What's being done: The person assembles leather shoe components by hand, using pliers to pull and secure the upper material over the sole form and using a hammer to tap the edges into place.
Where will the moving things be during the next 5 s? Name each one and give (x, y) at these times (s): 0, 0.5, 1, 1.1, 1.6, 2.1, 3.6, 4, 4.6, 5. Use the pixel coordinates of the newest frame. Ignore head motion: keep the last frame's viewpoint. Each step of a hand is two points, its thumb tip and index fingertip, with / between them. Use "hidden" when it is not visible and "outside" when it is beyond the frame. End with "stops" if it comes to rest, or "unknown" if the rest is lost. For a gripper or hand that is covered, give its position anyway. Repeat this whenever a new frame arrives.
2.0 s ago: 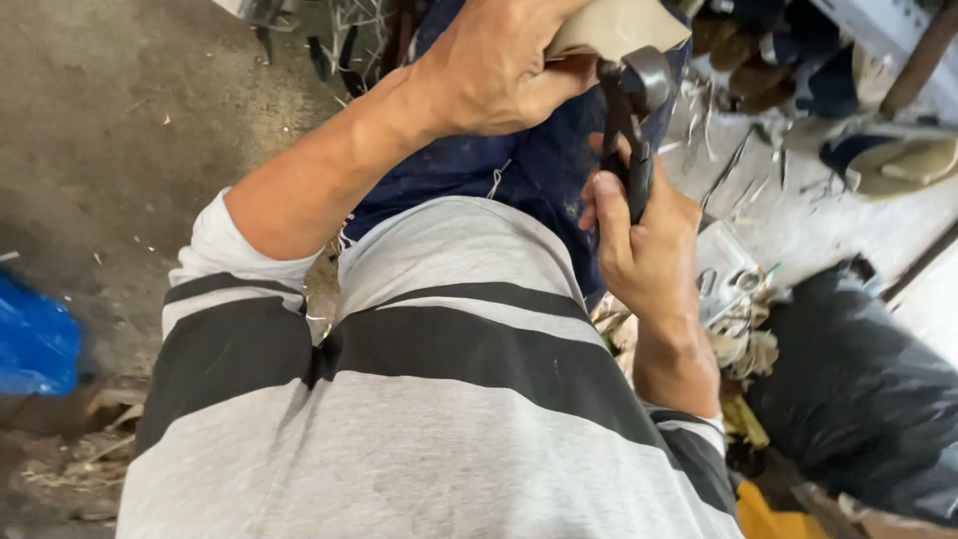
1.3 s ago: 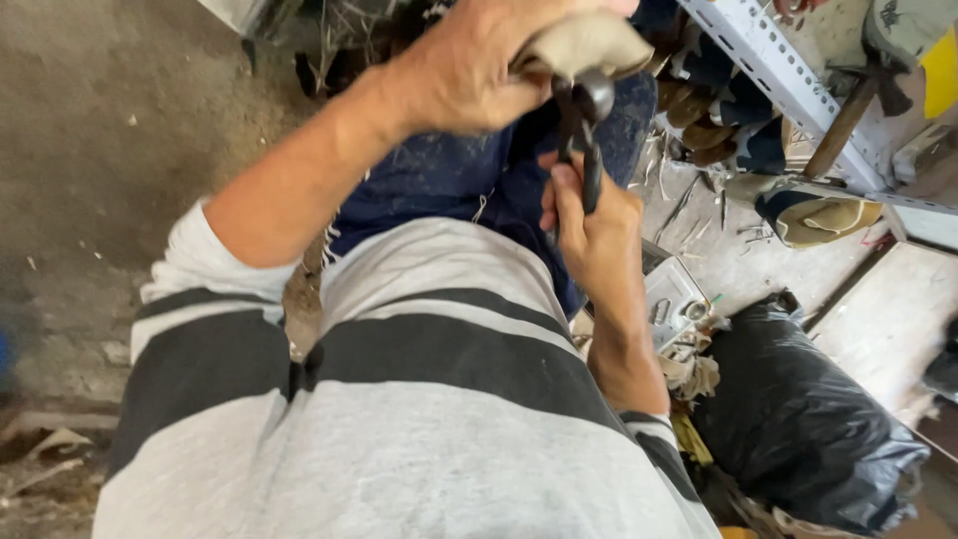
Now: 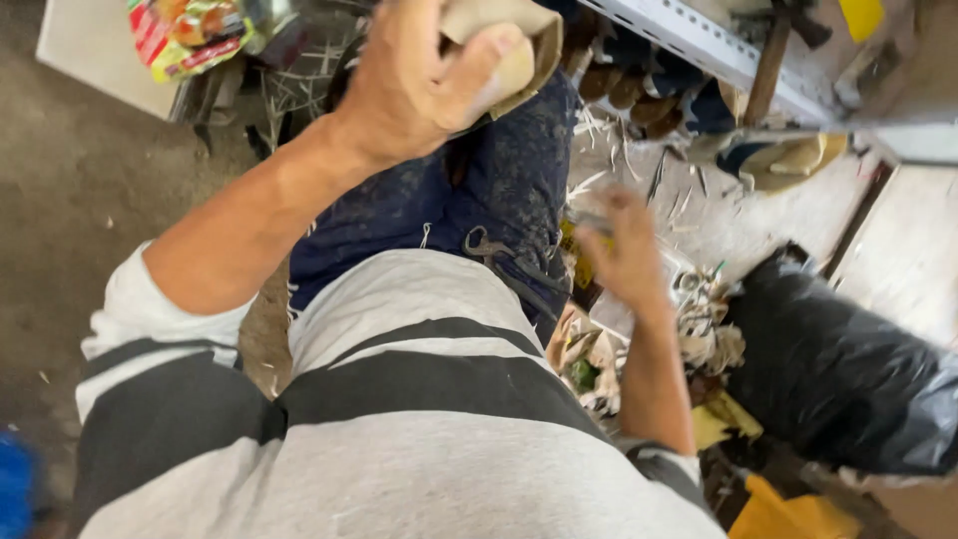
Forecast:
sneaker upper on a shoe last: (479, 133) (510, 189) (534, 214) (532, 213) (531, 212) (526, 184) (524, 209) (530, 204) (539, 209) (540, 210)
hammer with wooden handle: (771, 57) (730, 81) (680, 111) (627, 102) (644, 116) (664, 173) (570, 298) stops
right hand: (588, 224)/(593, 190) (785, 111)/(806, 102) (663, 116)/(656, 125) (623, 121)/(641, 140) (632, 120)/(652, 159) (637, 174)/(623, 175) unknown

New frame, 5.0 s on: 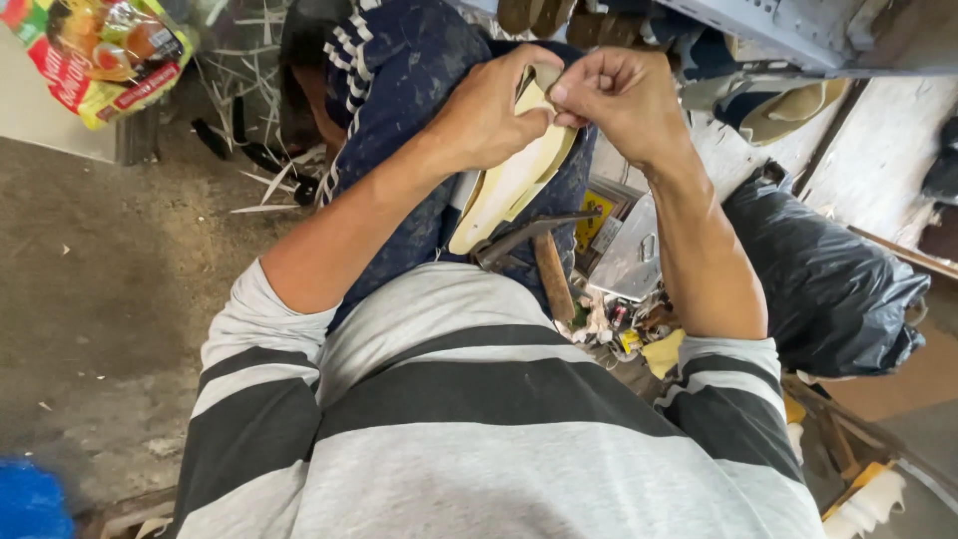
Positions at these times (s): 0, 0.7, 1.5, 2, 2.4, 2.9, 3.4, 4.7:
sneaker upper on a shoe last: (509, 165) (503, 139) (499, 146) (507, 161) (529, 127) (503, 106) stops
black metal pincer pliers: (516, 271) (516, 271) (516, 271) (516, 271) (516, 271) (539, 271) (614, 199) (562, 156)
hammer with wooden handle: (546, 258) (532, 234) (610, 109) (695, 84) hidden hidden hidden hidden
left hand: (544, 112)/(556, 66) (523, 88)/(545, 45) (524, 89)/(540, 48) (523, 103)/(545, 65) (431, 148)/(414, 79) (429, 147)/(417, 83) (423, 141)/(413, 87) (439, 152)/(425, 97)
right hand: (549, 89)/(555, 92) (520, 249)/(552, 240) (585, 122)/(579, 108) (646, 70)/(637, 79) (705, 12)/(699, 54) (559, 253)/(531, 254) (586, 217)/(562, 204) (547, 149)/(523, 129)

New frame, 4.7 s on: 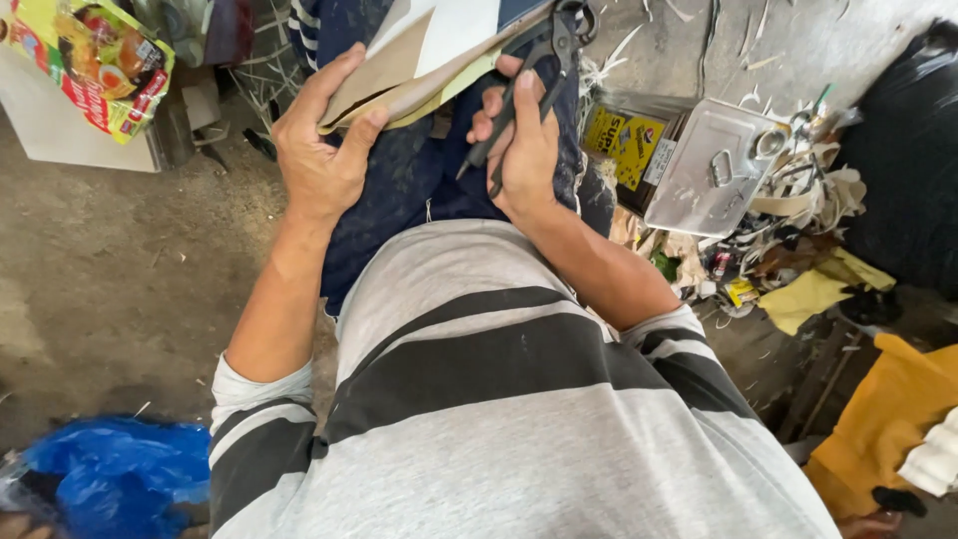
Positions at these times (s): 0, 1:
black metal pincer pliers: (536, 82) (579, 166)
right hand: (530, 80)/(504, 64) (581, 163)/(551, 157)

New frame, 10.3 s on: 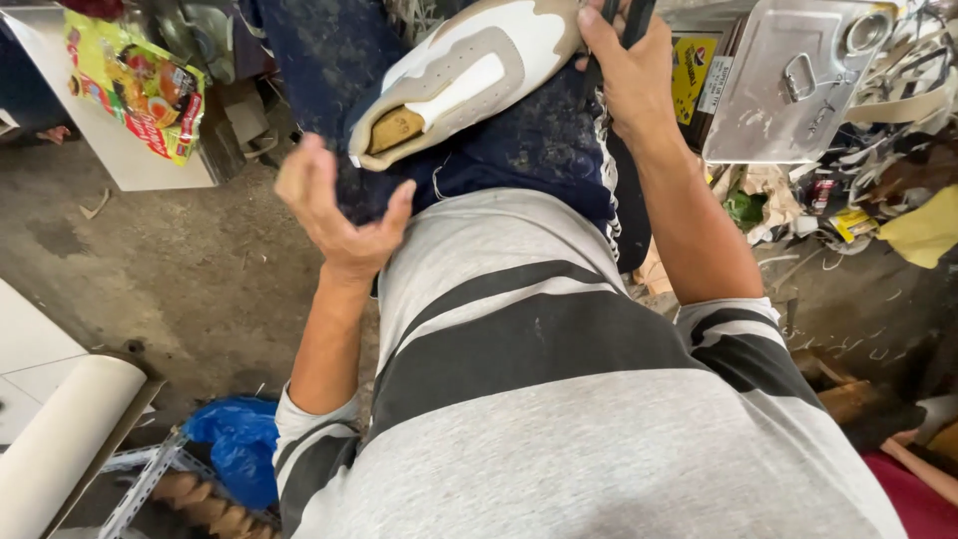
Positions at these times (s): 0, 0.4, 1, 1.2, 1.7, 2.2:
sneaker upper on a shoe last: (472, 75) (374, 74) (401, 58) (415, 65) (424, 44) outside
black metal pincer pliers: (626, 18) (588, 65) (576, 46) (580, 50) (583, 48) (574, 66)
left hand: (418, 186)/(348, 149) (261, 114)/(182, 14) (332, 24)/outside (351, 26)/outside (366, 28)/outside (430, 35)/outside
right hand: (585, 15)/(586, 19) (553, 103)/(546, 99) (565, 47)/(545, 68) (567, 51)/(546, 73) (572, 49)/(550, 71) (552, 77)/(537, 80)

